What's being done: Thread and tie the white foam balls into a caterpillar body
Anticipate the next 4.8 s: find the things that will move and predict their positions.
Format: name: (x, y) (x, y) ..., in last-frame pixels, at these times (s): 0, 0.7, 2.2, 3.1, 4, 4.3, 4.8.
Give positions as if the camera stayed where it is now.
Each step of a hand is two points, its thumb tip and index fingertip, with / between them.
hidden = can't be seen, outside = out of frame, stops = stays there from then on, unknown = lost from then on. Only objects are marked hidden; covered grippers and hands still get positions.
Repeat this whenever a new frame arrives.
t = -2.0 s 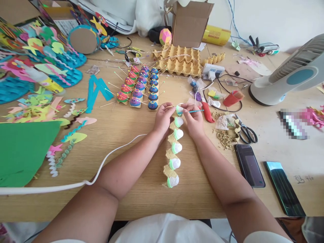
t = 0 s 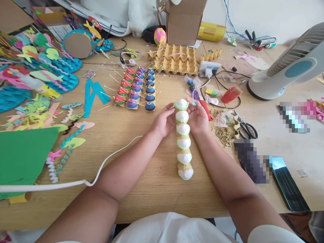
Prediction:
right hand: (197, 101)/(194, 106) (187, 103)/(189, 108) (186, 103)/(188, 108) (185, 105)/(187, 109) (185, 105)/(187, 109) (188, 104)/(190, 109) (187, 104)/(189, 109)

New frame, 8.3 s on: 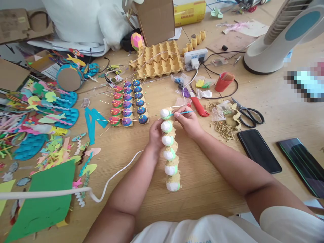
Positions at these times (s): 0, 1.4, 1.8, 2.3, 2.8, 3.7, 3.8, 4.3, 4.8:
right hand: (175, 113)/(178, 116) (175, 111)/(178, 114) (176, 111)/(179, 114) (177, 110)/(180, 113) (177, 109)/(180, 113) (179, 108)/(181, 112) (179, 109)/(181, 112) (178, 109)/(180, 112) (181, 108)/(182, 111)

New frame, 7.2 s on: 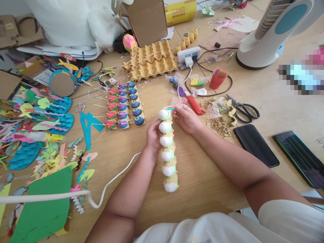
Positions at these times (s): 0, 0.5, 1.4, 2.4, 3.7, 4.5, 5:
thin blue sculpting tool: (177, 108) (182, 111) (181, 114) (183, 113) (182, 114) (181, 115) (184, 110)
left hand: (160, 116)/(164, 118) (161, 116)/(161, 117) (163, 116)/(162, 117) (164, 117)/(164, 116) (167, 119)/(168, 116) stops
right hand: (175, 105)/(179, 109) (177, 103)/(178, 108) (165, 118)/(167, 116) (169, 112)/(172, 117) (172, 110)/(171, 113) (172, 109)/(173, 111) (171, 109)/(174, 110)

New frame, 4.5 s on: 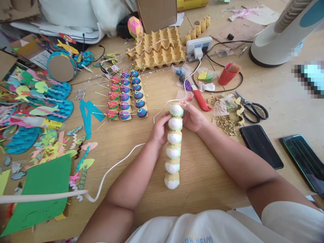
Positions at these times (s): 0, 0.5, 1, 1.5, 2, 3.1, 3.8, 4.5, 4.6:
thin blue sculpting tool: (188, 109) (191, 105) (192, 104) (193, 105) (190, 105) (188, 108) (188, 108) (191, 107) (192, 107)
left hand: (173, 113)/(173, 111) (172, 112)/(172, 110) (171, 112)/(172, 111) (171, 113)/(172, 111) (170, 113)/(172, 110) (170, 112)/(172, 109) (168, 110)/(169, 108) (165, 109)/(166, 109) (165, 109)/(166, 109)
right hand: (179, 103)/(179, 105) (178, 103)/(181, 104) (178, 102)/(180, 103) (179, 102)/(182, 103) (177, 103)/(180, 101) (177, 102)/(177, 108) (172, 110)/(174, 111) (184, 97)/(186, 101) (186, 96)/(190, 101)

